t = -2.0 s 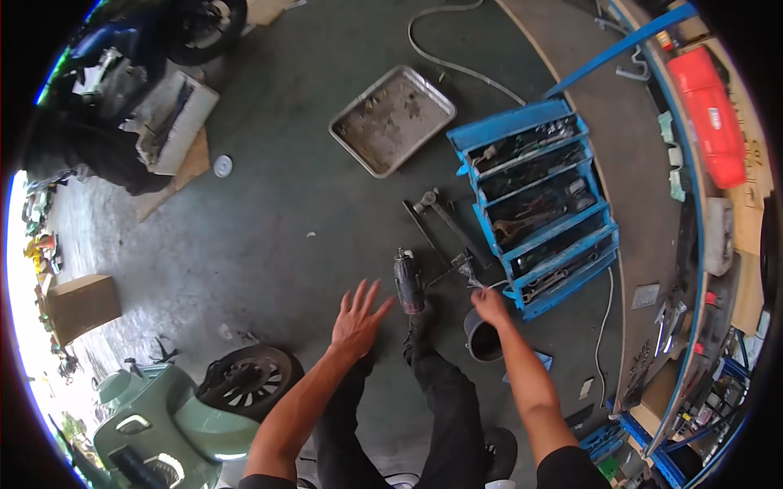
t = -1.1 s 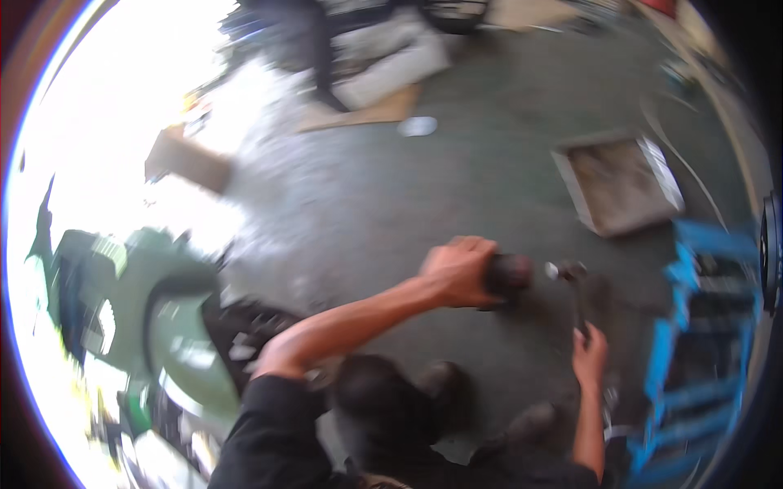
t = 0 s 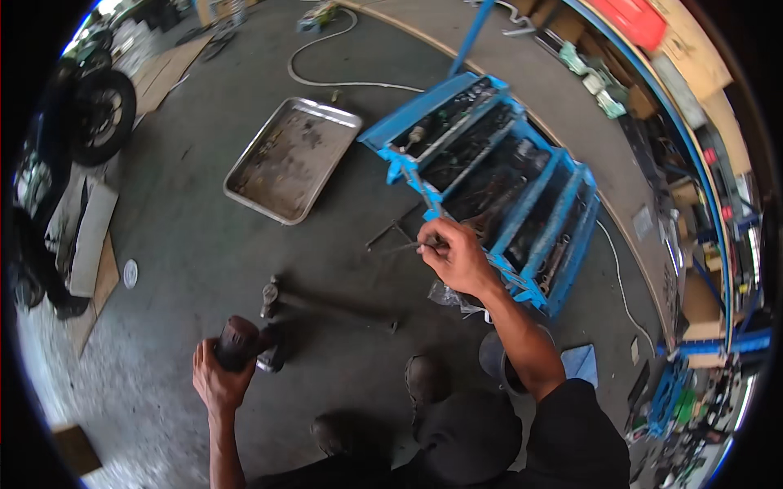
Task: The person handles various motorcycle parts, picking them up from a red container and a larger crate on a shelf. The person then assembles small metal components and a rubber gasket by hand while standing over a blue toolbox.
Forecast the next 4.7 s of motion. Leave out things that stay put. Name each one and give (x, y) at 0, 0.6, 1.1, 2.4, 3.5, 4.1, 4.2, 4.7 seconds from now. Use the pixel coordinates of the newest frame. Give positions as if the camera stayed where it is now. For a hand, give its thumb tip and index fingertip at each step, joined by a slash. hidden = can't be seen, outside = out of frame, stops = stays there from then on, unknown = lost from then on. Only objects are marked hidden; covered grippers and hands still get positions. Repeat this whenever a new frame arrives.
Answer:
small black bucket: (508, 357) (508, 357) (516, 362) (571, 343) (604, 330) stops
cordless impact wrench: (242, 345) (247, 348) (253, 352) (249, 340) (255, 359) stops
red plastic bin: (626, 17) (626, 17) (626, 17) (626, 17) (626, 17) outside outside outside
left hand: (250, 359)/(219, 343) (251, 363)/(218, 341) (261, 372)/(228, 344) (268, 373)/(232, 338) (148, 470)/(170, 457) (206, 443)/(218, 400) (181, 433)/(199, 396) (130, 357)/(166, 349)
right hand: (423, 247)/(423, 239) (439, 299)/(444, 293) (496, 355)/(511, 322) (584, 360)/(575, 364) (631, 232)/(623, 262) (638, 39)/(640, 36) (635, 33)/(636, 30) outside

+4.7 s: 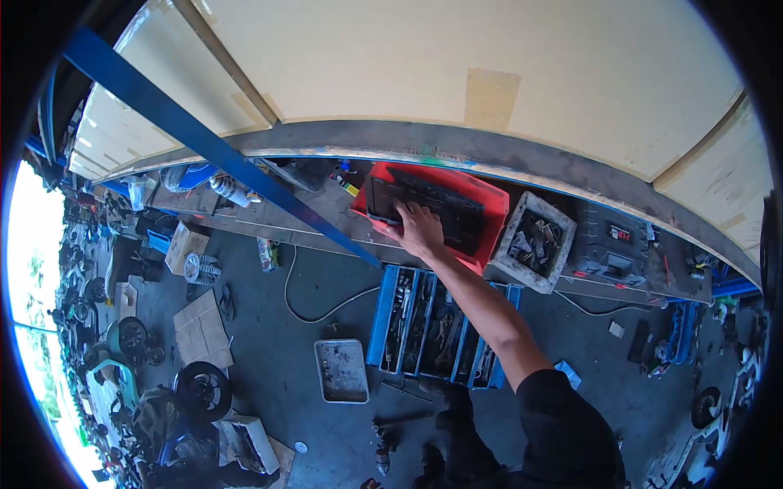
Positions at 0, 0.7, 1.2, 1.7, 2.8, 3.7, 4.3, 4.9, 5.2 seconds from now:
black plastic panel: (425, 210) (461, 190) (448, 200) stops
silver key fob cover: hidden hidden (435, 216) hidden (364, 456) (372, 428) (377, 476) (372, 453) (372, 469)
left hand: (372, 482)/(371, 477) (373, 483)/(373, 478) (367, 481)/(366, 477) (377, 487)/(376, 483) (361, 463)/(365, 437) (380, 433)/(384, 430) (383, 471)/(385, 472) (378, 450)/(380, 450) (379, 465)/(380, 466)
right hand: (390, 230)/(401, 200) (476, 185)/(481, 174) (428, 220)/(430, 202) (434, 226)/(433, 216) (402, 470)/(378, 448) (450, 284)/(447, 276) (452, 284)/(450, 277) (452, 279)/(450, 272) (450, 259)/(449, 252)

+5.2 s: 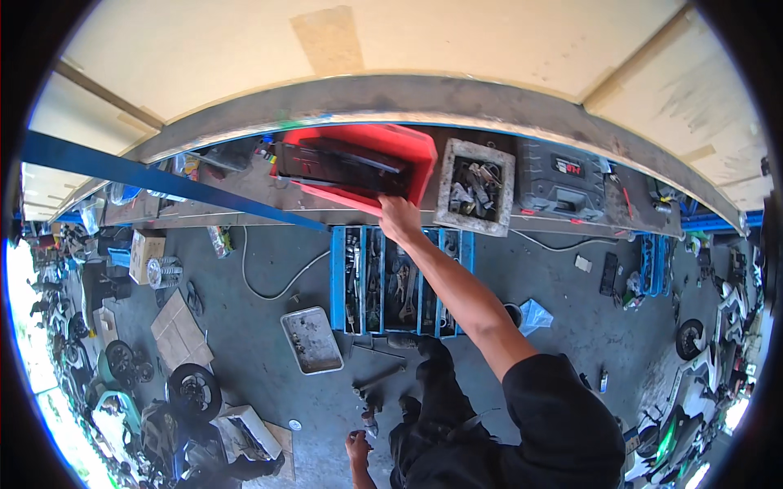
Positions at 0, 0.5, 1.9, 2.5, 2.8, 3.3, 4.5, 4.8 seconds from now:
silver key fob cover: (356, 436) (355, 446) (351, 445) (365, 448) (367, 459) (354, 454) (352, 451) (348, 448)
small black motorcycle part: hidden (477, 198) (476, 174) (506, 173) (500, 170) (506, 160) (499, 183) (490, 181)
left hand: (361, 431)/(363, 432) (360, 441)/(362, 442) (357, 440)/(359, 440) (370, 443)/(372, 443) (373, 453)/(375, 452) (360, 448)/(362, 448) (356, 446)/(359, 446) (353, 442)/(354, 443)
right hand: (382, 213)/(379, 206) (471, 208)/(479, 196) (470, 183)/(484, 176) (508, 175)/(509, 168) (504, 163)/(502, 163) (509, 159)/(509, 154) (491, 188)/(498, 174) (483, 188)/(491, 172)

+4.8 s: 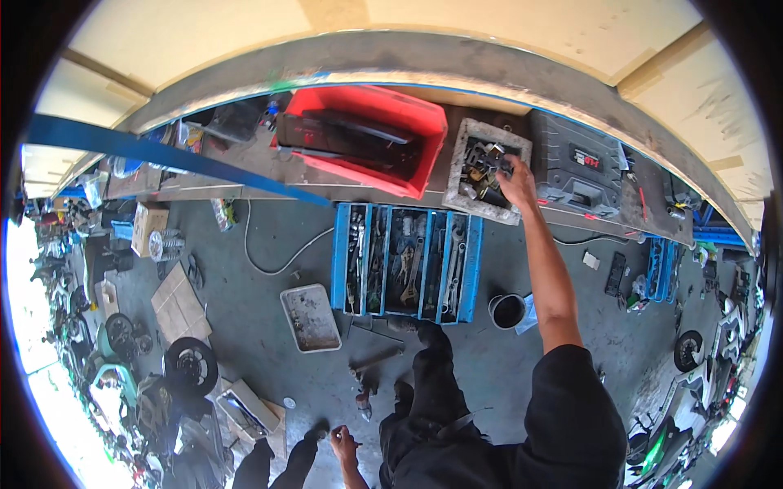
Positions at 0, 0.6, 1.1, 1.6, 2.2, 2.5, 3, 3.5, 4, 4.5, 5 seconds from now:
red plastic bin: (361, 138) (362, 135) (366, 131) (370, 128) (371, 128) (363, 130) (340, 156) stops
silver key fob cover: (339, 433) (360, 440) hidden hidden hidden hidden hidden hidden hidden hidden hidden
left hand: (344, 427)/(345, 427) (358, 437)/(367, 438) (404, 444)/(403, 435) (406, 431)/(403, 424) (373, 397)/(370, 392) (364, 385)/(361, 380) (355, 380)/(353, 374) (367, 390)/(365, 385) (378, 397)/(376, 392) (384, 403)/(382, 399) (392, 410)/(389, 407)
right hand: (497, 172)/(506, 157) (395, 196)/(405, 171) (407, 177)/(411, 167) (409, 173)/(411, 164) (408, 174)/(413, 165) (401, 176)/(407, 166) (309, 190)/(299, 153) unknown

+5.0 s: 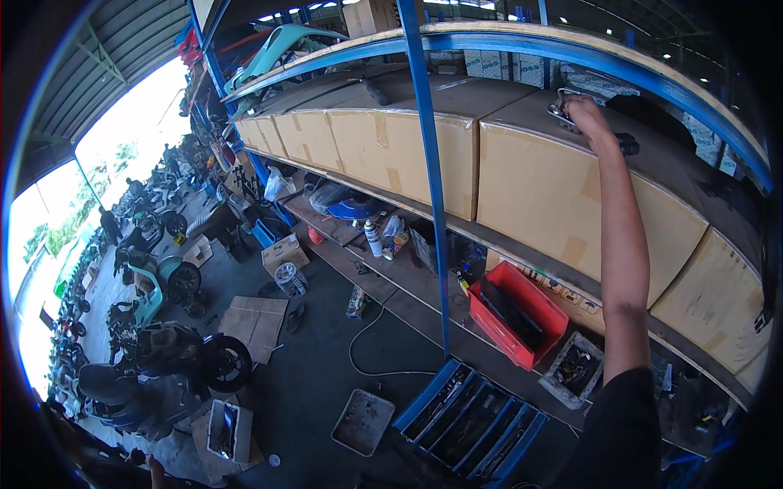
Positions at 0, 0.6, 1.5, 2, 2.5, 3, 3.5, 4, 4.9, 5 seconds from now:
thin metal key blade: (568, 93) (550, 93) (564, 93) (574, 85) (560, 97) (556, 98) (553, 102) (572, 91) (552, 119) (547, 114)
right hand: (564, 106)/(555, 105) (549, 111)/(552, 113) (572, 105)/(571, 98) (582, 95)/(585, 94) (556, 107)/(558, 110) (555, 109)/(553, 110) (556, 112)/(556, 112) (568, 98)/(565, 98) (561, 119)/(563, 113) (562, 110)/(564, 106)

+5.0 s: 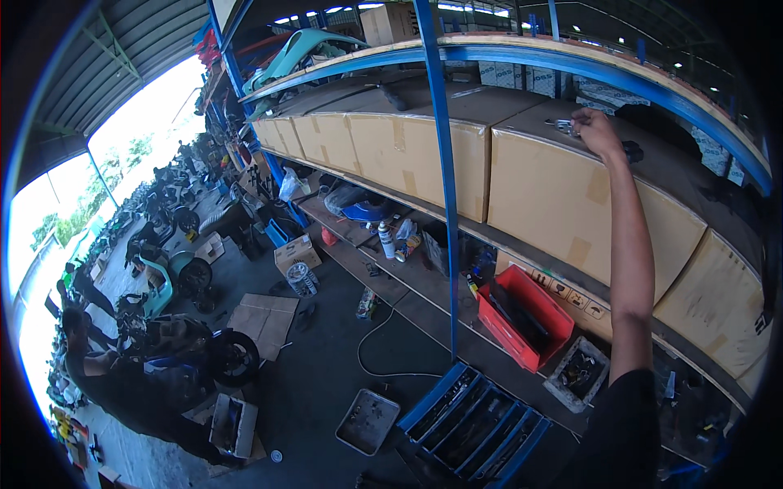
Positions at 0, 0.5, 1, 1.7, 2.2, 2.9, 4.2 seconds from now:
silver key fob cover: hidden hidden (312, 474) outside outside outside outside
oval silver and black key fob shell: (568, 127) (578, 114) (344, 447) outside outside outside outside
left hand: outside outside (292, 475)/(297, 468) outside outside outside outside
right hand: (569, 120)/(571, 116) (589, 109)/(588, 112) (358, 454)/(342, 434) outside outside outside outside

